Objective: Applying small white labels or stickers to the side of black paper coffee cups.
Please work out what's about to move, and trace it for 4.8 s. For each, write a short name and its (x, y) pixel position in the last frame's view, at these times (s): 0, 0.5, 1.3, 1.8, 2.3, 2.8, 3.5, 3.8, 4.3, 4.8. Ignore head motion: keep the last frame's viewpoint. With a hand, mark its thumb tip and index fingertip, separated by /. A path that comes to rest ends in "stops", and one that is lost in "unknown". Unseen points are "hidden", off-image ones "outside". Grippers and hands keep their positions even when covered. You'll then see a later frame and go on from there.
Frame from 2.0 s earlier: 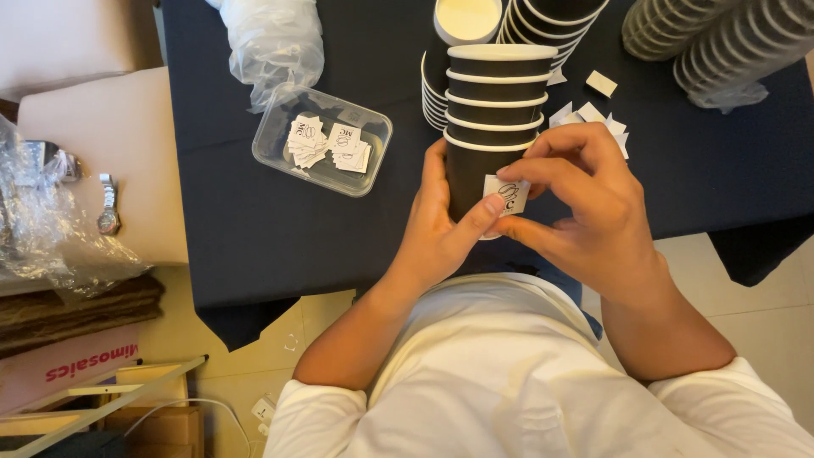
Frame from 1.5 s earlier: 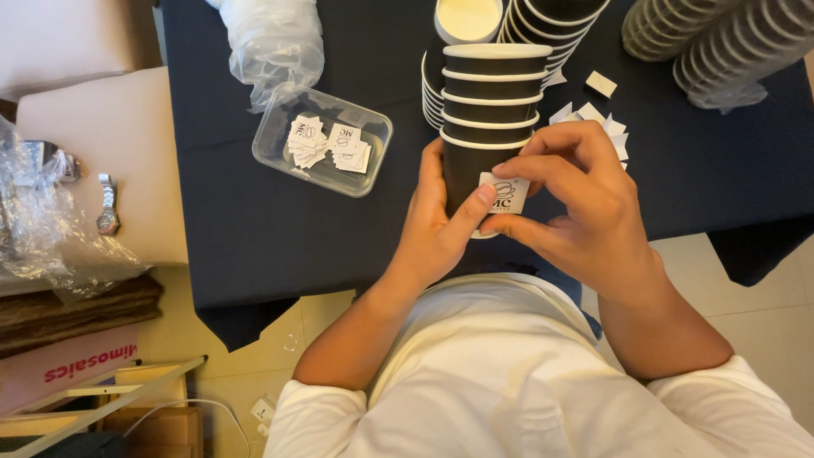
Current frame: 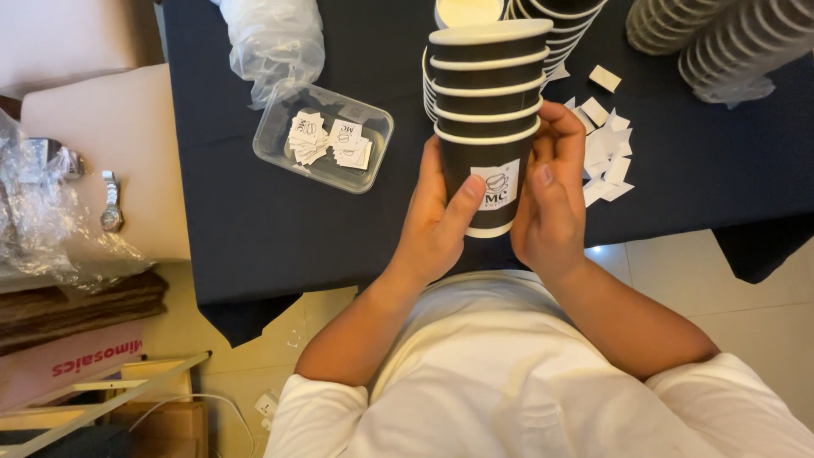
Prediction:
stack of black paper cups: (488, 76) (523, 64) (546, 63) (534, 71) (544, 72) (548, 70) (647, 44) (684, 39) (605, 76) (443, 119)
single black paper cup: (487, 181) (504, 170) (520, 163) (515, 169) (517, 172) (520, 170) (596, 136) (630, 129) (559, 170) (533, 158)
white MC logo sticker: (495, 186) (512, 178) (521, 179) (522, 185) (526, 193) (533, 192) (598, 147) (640, 141) (565, 184) (524, 181)
white sticker backing paper: hidden hidden hidden hidden hidden hidden (444, 167) (533, 161) hidden hidden
left hand: (473, 180)/(466, 123) (481, 179)/(444, 119) (512, 201)/(504, 177) (509, 206)/(503, 187) (519, 218)/(513, 196) (516, 212)/(517, 199) (438, 167)/(452, 179) (516, 168)/(517, 166) (535, 190)/(524, 96) (478, 190)/(405, 53)
right hand: (539, 167)/(538, 102) (530, 161)/(517, 98) (538, 170)/(553, 95) (534, 172)/(538, 105) (556, 168)/(525, 105) (576, 160)/(529, 100) (647, 134)/(607, 84) (715, 128)/(613, 76) (521, 189)/(569, 99) (514, 209)/(532, 114)

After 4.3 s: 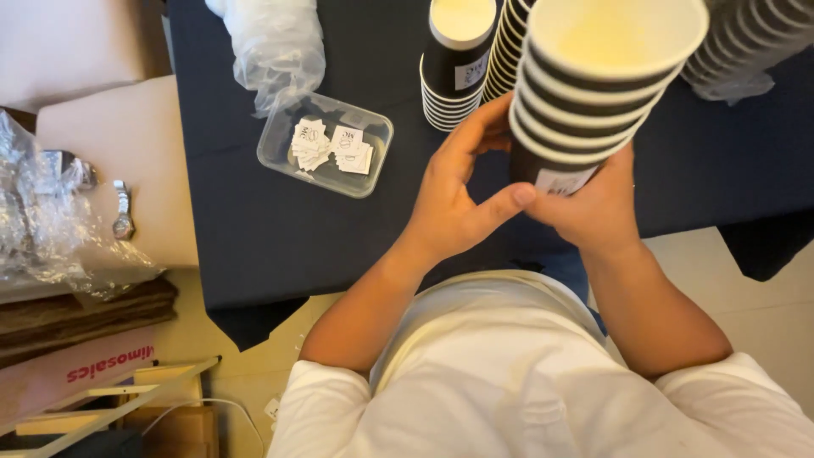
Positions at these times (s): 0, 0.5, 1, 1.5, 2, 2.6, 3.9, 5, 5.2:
stack of black paper cups: (598, 74) (438, 121) (327, 115) (468, 164) (465, 150) (465, 144) (443, 129) stops
single black paper cup: (555, 168) (529, 156) (531, 111) (454, 9) (451, 26) stops
white MC logo sticker: (562, 182) (520, 180) (535, 136) (446, 46) (449, 61) stops
white MC logo sticker: hidden hidden hidden hidden hidden (361, 137) (461, 176) (482, 163) (484, 163)
left hand: (530, 188)/(518, 95) (472, 189)/(399, 57) (397, 148)/(271, 69) (479, 205)/(451, 132) (428, 185)/(394, 115) (370, 158)/(357, 127) (464, 212)/(457, 214) (504, 194)/(499, 187) (503, 195)/(503, 194)
right hand: (519, 188)/(564, 98) (511, 208)/(528, 113) (546, 179)/(591, 81) (457, 48)/outside (477, 48)/(490, 25) (446, 190)/(486, 106) (485, 204)/(489, 169) (507, 183)/(504, 187) (511, 187)/(508, 188)

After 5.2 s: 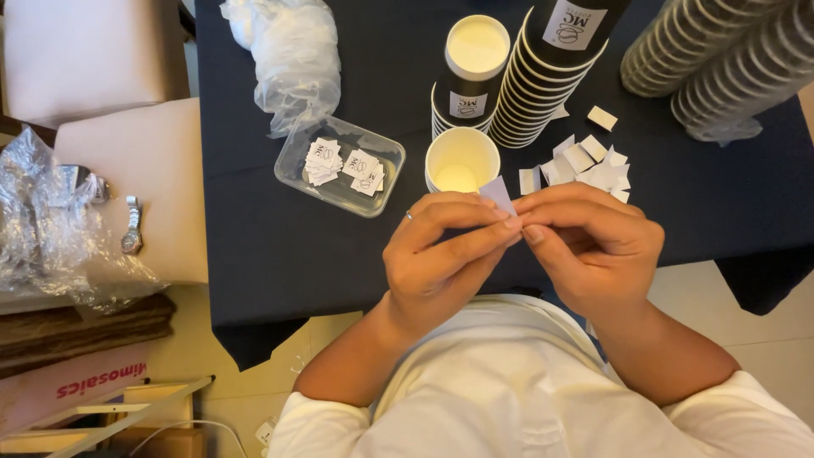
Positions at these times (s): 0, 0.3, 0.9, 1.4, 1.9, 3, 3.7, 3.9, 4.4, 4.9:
left hand: (515, 227)/(516, 227) (514, 237)/(518, 234) (508, 242)/(513, 237) stops

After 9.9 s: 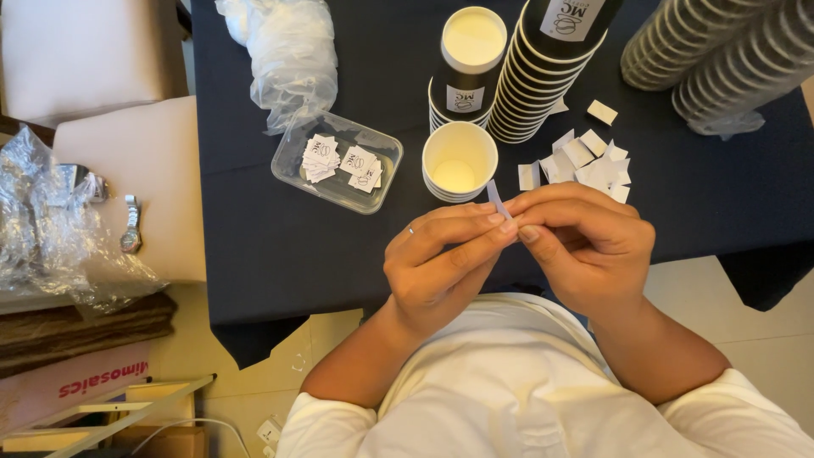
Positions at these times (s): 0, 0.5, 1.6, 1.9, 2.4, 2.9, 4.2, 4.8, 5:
left hand: (509, 235)/(509, 229) (513, 236)/(513, 231) (514, 238)/(512, 236) (514, 241)/(513, 235) (515, 236)/(519, 233) (516, 241)/(519, 235) (497, 231)/(487, 237) (479, 226)/(463, 239) (480, 224)/(470, 240)
right hand: (521, 226)/(518, 220) (523, 226)/(522, 219) (524, 229)/(524, 224) (525, 228)/(525, 224) (530, 225)/(529, 224) (529, 228)/(533, 232) (506, 233)/(515, 215) (498, 251)/(503, 201) (500, 234)/(502, 205)

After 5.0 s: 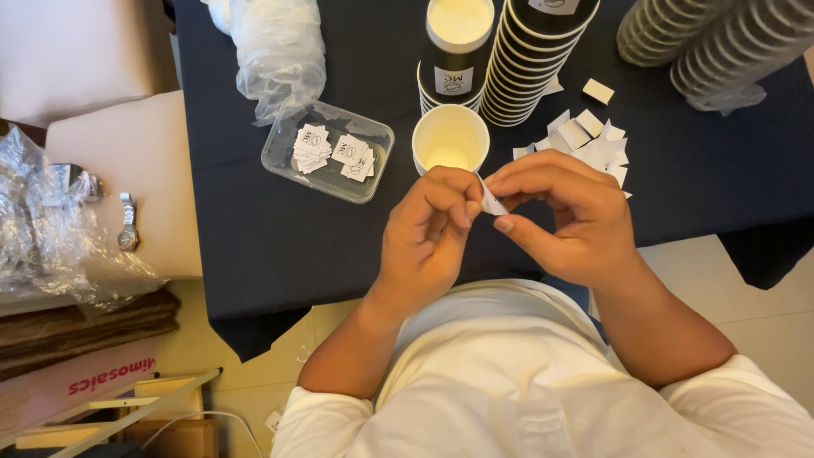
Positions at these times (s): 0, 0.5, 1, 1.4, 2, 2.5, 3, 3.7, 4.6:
white MC logo sticker: (491, 198) (503, 199) (500, 202) (497, 203) (489, 197) (503, 179) (507, 159) (507, 121) (490, 143)
left hand: (470, 208)/(459, 224) (478, 195)/(493, 172) (504, 210)/(500, 187) (501, 206)/(498, 188) (510, 206)/(492, 181) (503, 189)/(480, 164) (494, 170)/(488, 159) (495, 133)/(485, 112) (480, 147)/(479, 143)
right hand: (492, 218)/(493, 188) (520, 184)/(516, 162) (507, 215)/(522, 162) (503, 212)/(518, 159) (508, 189)/(528, 159) (510, 188)/(525, 154) (513, 163)/(540, 123) (505, 146)/(542, 91) (490, 157)/(512, 120)

